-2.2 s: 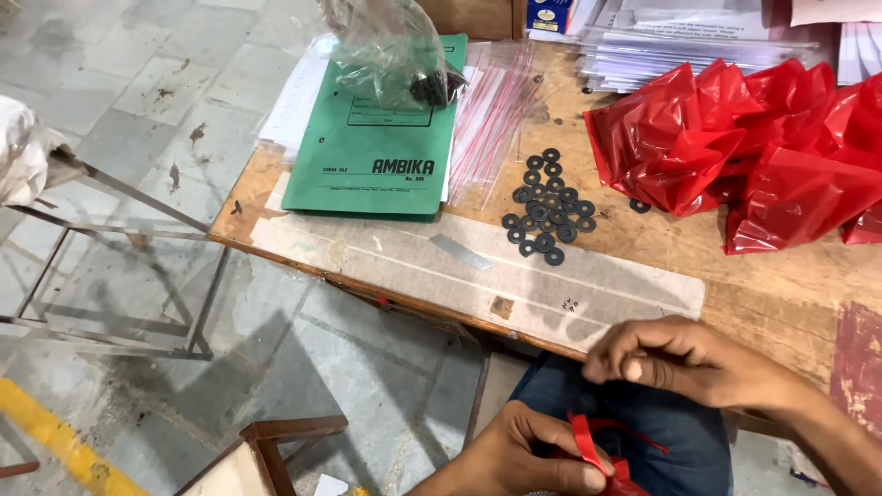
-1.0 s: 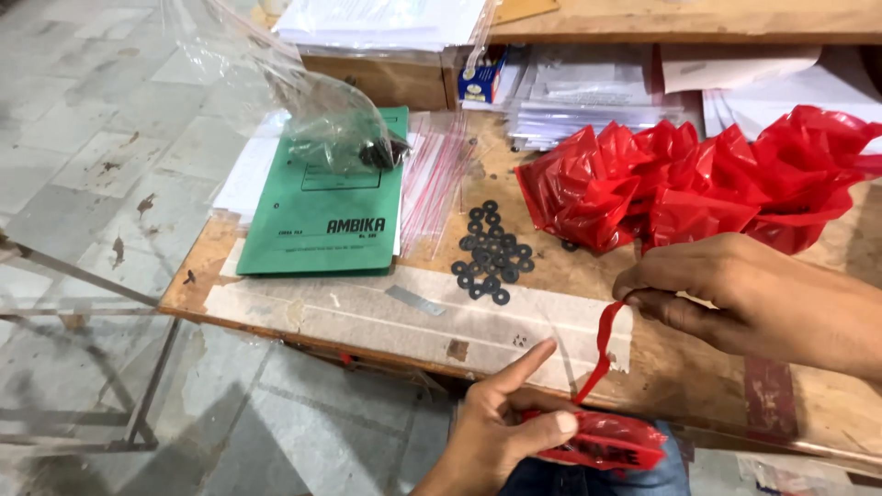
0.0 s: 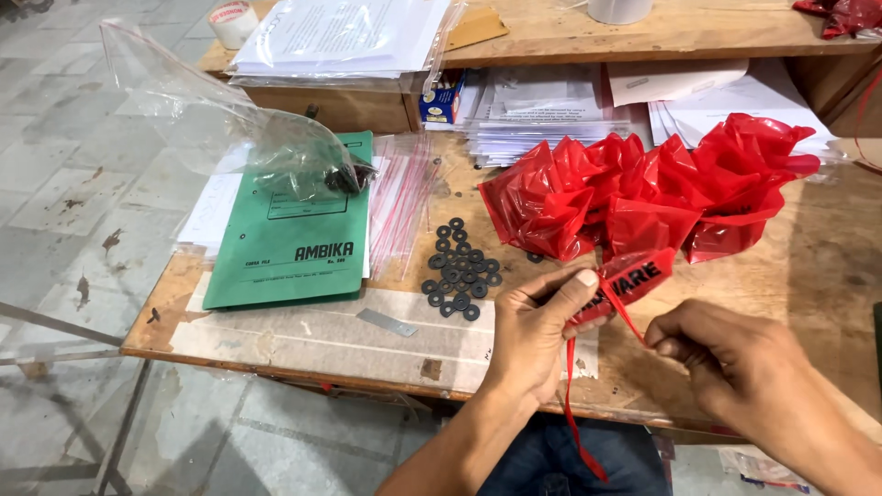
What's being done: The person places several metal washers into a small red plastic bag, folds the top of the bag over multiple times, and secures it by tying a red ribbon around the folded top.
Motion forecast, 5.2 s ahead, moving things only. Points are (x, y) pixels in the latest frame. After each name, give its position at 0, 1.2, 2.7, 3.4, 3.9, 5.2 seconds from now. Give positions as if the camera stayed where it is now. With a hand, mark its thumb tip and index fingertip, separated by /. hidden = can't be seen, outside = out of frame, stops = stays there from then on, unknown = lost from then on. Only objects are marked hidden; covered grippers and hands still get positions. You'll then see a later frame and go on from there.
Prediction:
small folded red plastic hardware bag: (623, 287) (579, 318) (596, 290) (578, 295) (576, 314) (573, 327)
red ribbon: (569, 379) (554, 395) (570, 386) (562, 382) (546, 381) (518, 344)
left hand: (586, 282)/(592, 267) (586, 322)/(575, 306) (599, 289)/(588, 282) (563, 286)/(561, 294) (561, 293)/(556, 291) (502, 365)/(502, 355)
right hand: (692, 358)/(662, 328) (610, 316)/(600, 299) (625, 291)/(622, 283) (608, 287)/(606, 283) (599, 307)/(577, 283) (605, 334)/(590, 312)

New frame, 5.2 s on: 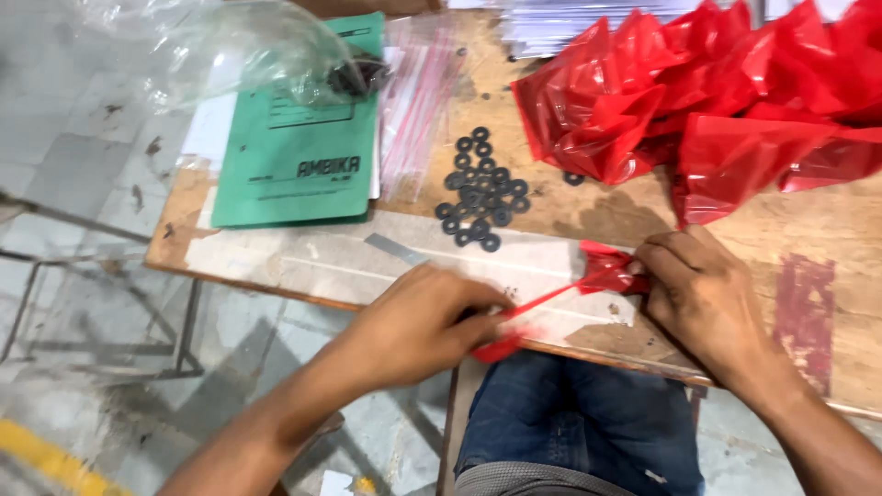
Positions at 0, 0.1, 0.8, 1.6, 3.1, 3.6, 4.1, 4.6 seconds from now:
small folded red plastic hardware bag: (613, 271) (608, 270) (596, 288) (582, 263) (587, 281) (596, 300) (594, 301) (591, 306)
red ribbon: (535, 303) (508, 323) (566, 384) (515, 345) (592, 298) (592, 301) (591, 303) hidden
left hand: (512, 329)/(515, 313) (468, 362)/(476, 354) (504, 494)/(507, 474) (453, 432)/(444, 409) (584, 317)/(584, 299) (586, 309)/(586, 307) (582, 303)/(591, 309) (581, 304)/(595, 297)
right hand: (654, 280)/(637, 255) (652, 283)/(635, 261) (621, 306)/(631, 289) (594, 313)/(592, 281) (638, 288)/(624, 273) (613, 296)/(611, 291) (625, 277)/(625, 284) (596, 291)/(586, 279)

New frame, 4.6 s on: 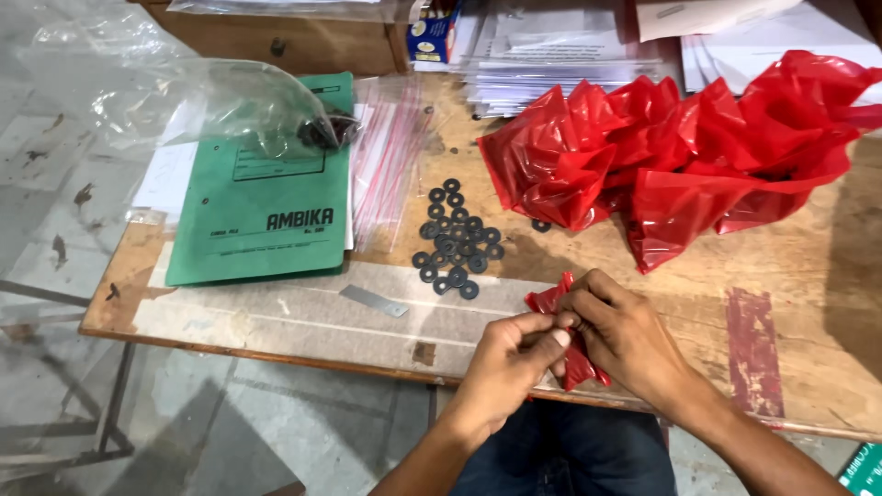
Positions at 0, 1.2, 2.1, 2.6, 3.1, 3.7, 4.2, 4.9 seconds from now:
small folded red plastic hardware bag: (571, 338) (558, 323) (554, 322) (553, 329) (562, 330) (561, 335) (569, 336) (613, 328)
red ribbon: hidden (524, 386) (517, 377) (552, 330) (560, 328) (561, 333) (545, 394) hidden
left hand: (561, 335)/(572, 329) (553, 311)/(561, 318) (555, 316)/(561, 323) (541, 338)/(536, 328) (534, 354)/(541, 320) (536, 358)/(545, 320) (570, 341)/(575, 354) (595, 350)/(605, 341)
right hand: (574, 323)/(565, 311) (583, 332)/(582, 307) (571, 321)/(571, 309) (583, 326)/(579, 319) (581, 317)/(580, 325) (588, 324)/(590, 331) (599, 352)/(595, 342) (623, 351)/(604, 320)

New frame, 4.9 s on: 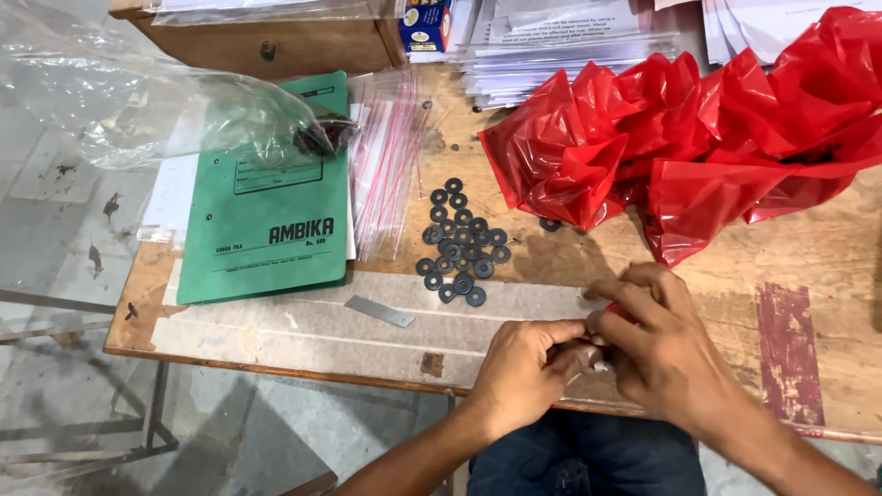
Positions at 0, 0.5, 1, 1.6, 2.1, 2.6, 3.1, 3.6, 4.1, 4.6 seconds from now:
small folded red plastic hardware bag: (611, 322) (592, 347) (585, 350) (575, 344) (571, 344) (581, 341) (582, 343) (608, 300) (627, 282) (622, 295)
red ribbon: hidden hidden hidden (555, 382) (545, 387) (540, 401) (543, 382) (544, 359) (531, 347) (510, 357)
left hand: (591, 347)/(602, 336) (582, 340)/(582, 321) (575, 359)/(584, 332) (574, 327)/(581, 333) (576, 328)/(580, 338) (569, 337)/(574, 339) (560, 342)/(566, 343) (488, 399)/(489, 389) (436, 410)/(434, 405) (404, 423)/(408, 418)
right hand: (622, 346)/(599, 316) (604, 320)/(594, 312) (586, 322)/(586, 318) (601, 353)/(598, 328) (588, 358)/(591, 327) (607, 350)/(619, 335) (617, 351)/(624, 333) (606, 354)/(599, 295) (630, 312)/(634, 258) (613, 329)/(635, 258)

